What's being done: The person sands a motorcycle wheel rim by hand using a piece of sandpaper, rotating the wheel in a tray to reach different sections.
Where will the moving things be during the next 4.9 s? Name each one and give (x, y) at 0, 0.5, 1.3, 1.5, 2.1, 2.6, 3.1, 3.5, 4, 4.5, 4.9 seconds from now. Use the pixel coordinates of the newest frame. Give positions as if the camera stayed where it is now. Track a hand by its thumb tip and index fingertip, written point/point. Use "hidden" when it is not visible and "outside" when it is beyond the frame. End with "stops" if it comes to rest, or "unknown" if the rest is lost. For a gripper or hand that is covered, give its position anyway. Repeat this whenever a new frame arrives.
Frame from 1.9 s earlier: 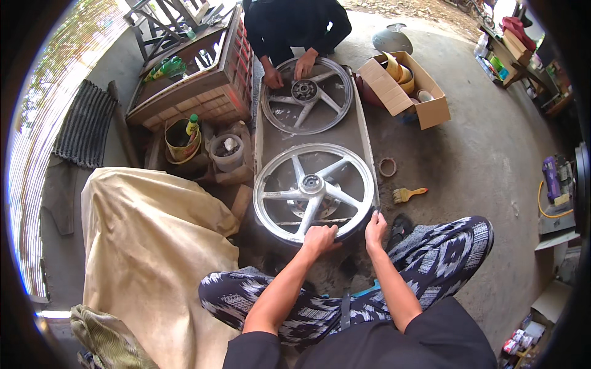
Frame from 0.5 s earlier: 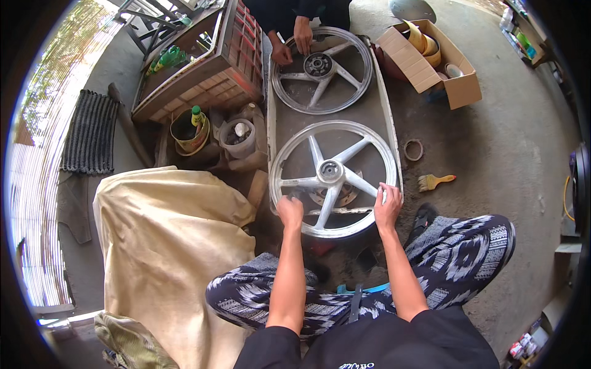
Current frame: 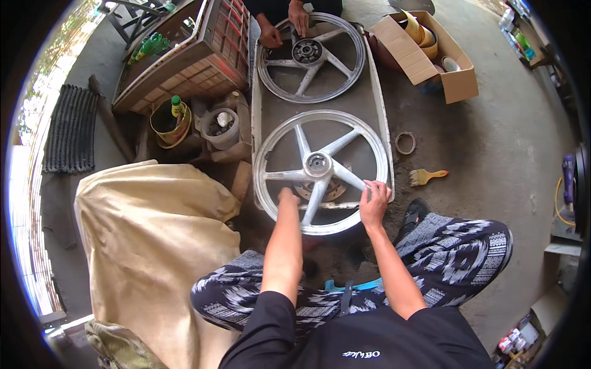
yellow sandpaper piece: hidden hidden (324, 220) (338, 216) (317, 222) (309, 219) (321, 218) (331, 216) (294, 216) (315, 220) (306, 219)
left hand: (287, 188)/(288, 186) (319, 194)/(315, 185) (329, 231)/(326, 226) (346, 226)/(343, 223) (326, 232)/(323, 230) (322, 230)/(317, 228) (332, 226)/(329, 224) (340, 222)/(337, 216) (297, 223)/(296, 222) (325, 228)/(321, 221) (321, 227)/(315, 222)
right hand: (366, 189)/(366, 181) (371, 180)/(377, 168) (375, 174)/(376, 164) (368, 173)/(369, 163) (370, 174)/(372, 166) (374, 175)/(375, 166) (369, 175)/(372, 164) (348, 178)/(358, 178) (333, 200)/(340, 201) (355, 178)/(356, 176) (355, 178)/(356, 178)

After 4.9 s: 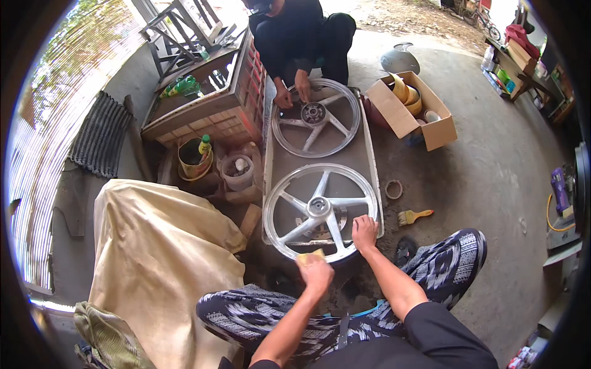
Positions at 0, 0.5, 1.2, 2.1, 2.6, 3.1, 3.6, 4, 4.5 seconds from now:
yellow sandpaper piece: (310, 256) (288, 254) (297, 251) (270, 239) (270, 241) (302, 256) (334, 257) (335, 256) (339, 254)
left hand: (323, 264)/(318, 260) (310, 251)/(304, 251) (311, 255)/(303, 254) (291, 241)/(269, 232) (295, 242)/(274, 238) (323, 256)/(305, 258) (345, 268)/(335, 252) (333, 262)/(332, 254) (335, 262)/(335, 254)

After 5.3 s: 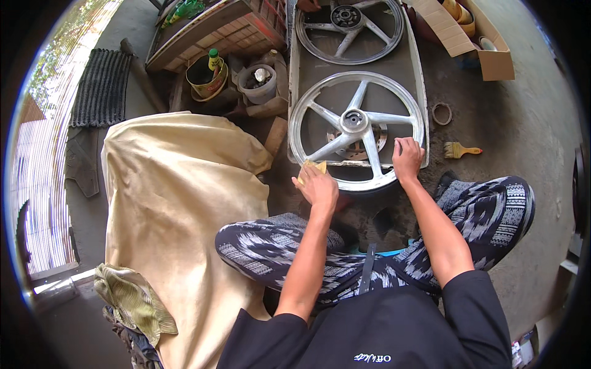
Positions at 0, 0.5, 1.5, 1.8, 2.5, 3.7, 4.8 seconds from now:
yellow sandpaper piece: (313, 170) (308, 163) (314, 169) (300, 154) (308, 164) (303, 148) (309, 164)
left hand: (326, 172)/(308, 164) (319, 167)/(302, 157) (326, 171)/(309, 162) (311, 160)/(297, 148) (319, 170)/(303, 156) (309, 156)/(297, 138) (319, 173)/(306, 159)
right hand: (397, 143)/(397, 141) (398, 143)/(398, 141) (401, 144)/(401, 142) (397, 142)/(398, 141) (400, 143)/(400, 142) (387, 157)/(392, 162) (380, 153)/(386, 161)

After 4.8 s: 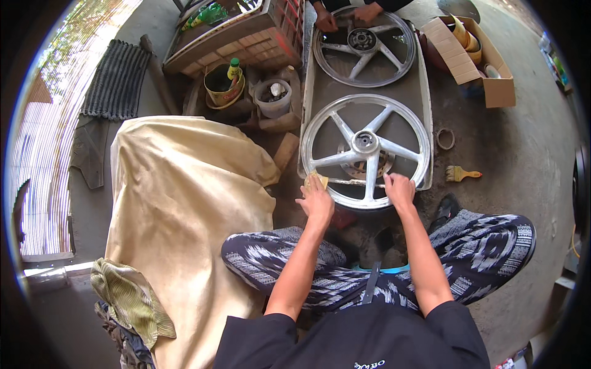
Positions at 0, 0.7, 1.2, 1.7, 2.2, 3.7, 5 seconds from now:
yellow sandpaper piece: (316, 182) (308, 173) (306, 167) (308, 167) (302, 157) (325, 189) (309, 185)
left hand: (325, 191)/(313, 176) (318, 183)/(305, 166) (316, 173)/(304, 160) (319, 174)/(306, 161) (313, 168)/(302, 150) (333, 194)/(317, 181) (326, 191)/(312, 176)
right hand: (386, 175)/(390, 182) (396, 177)/(404, 182) (385, 178)/(392, 186) stops

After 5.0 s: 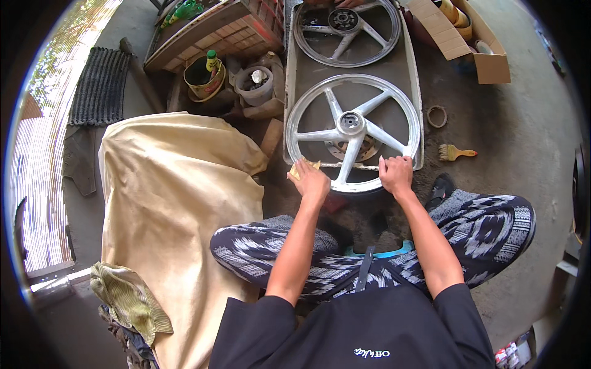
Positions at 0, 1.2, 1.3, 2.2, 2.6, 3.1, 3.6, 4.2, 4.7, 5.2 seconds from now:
yellow sandpaper piece: (302, 170) (326, 184) (335, 189) (307, 175) (309, 169) (308, 162) (303, 158) (312, 167) stops
left hand: (320, 175)/(305, 161) (341, 183)/(326, 179) (349, 189)/(333, 182) (322, 174)/(306, 167) (323, 172)/(307, 165) (320, 167)/(307, 162) (315, 163)/(298, 153) (320, 170)/(304, 162) (323, 169)/(307, 165) (328, 169)/(313, 166)

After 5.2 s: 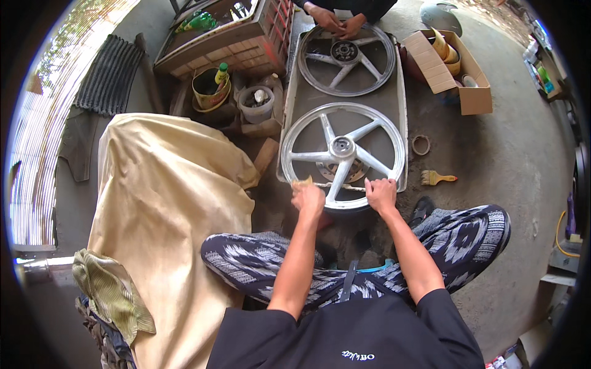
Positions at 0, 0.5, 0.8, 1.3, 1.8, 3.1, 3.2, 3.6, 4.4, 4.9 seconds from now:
yellow sandpaper piece: (302, 185) (315, 202) (293, 187) (297, 186) (299, 188) (307, 194) (315, 197) (313, 185) (326, 163) (326, 165)
left hand: (316, 189)/(301, 186) (328, 206)/(312, 195) (304, 193)/(292, 180) (308, 193)/(294, 179) (307, 194)/(292, 181) (317, 200)/(299, 189) (321, 203)/(303, 191) (327, 184)/(314, 175) (339, 162)/(325, 156) (341, 165)/(328, 158)
right hand: (366, 181)/(371, 189) (370, 180)/(377, 185) (353, 186)/(360, 192) (356, 186)/(363, 176) (359, 183)/(369, 179) stops

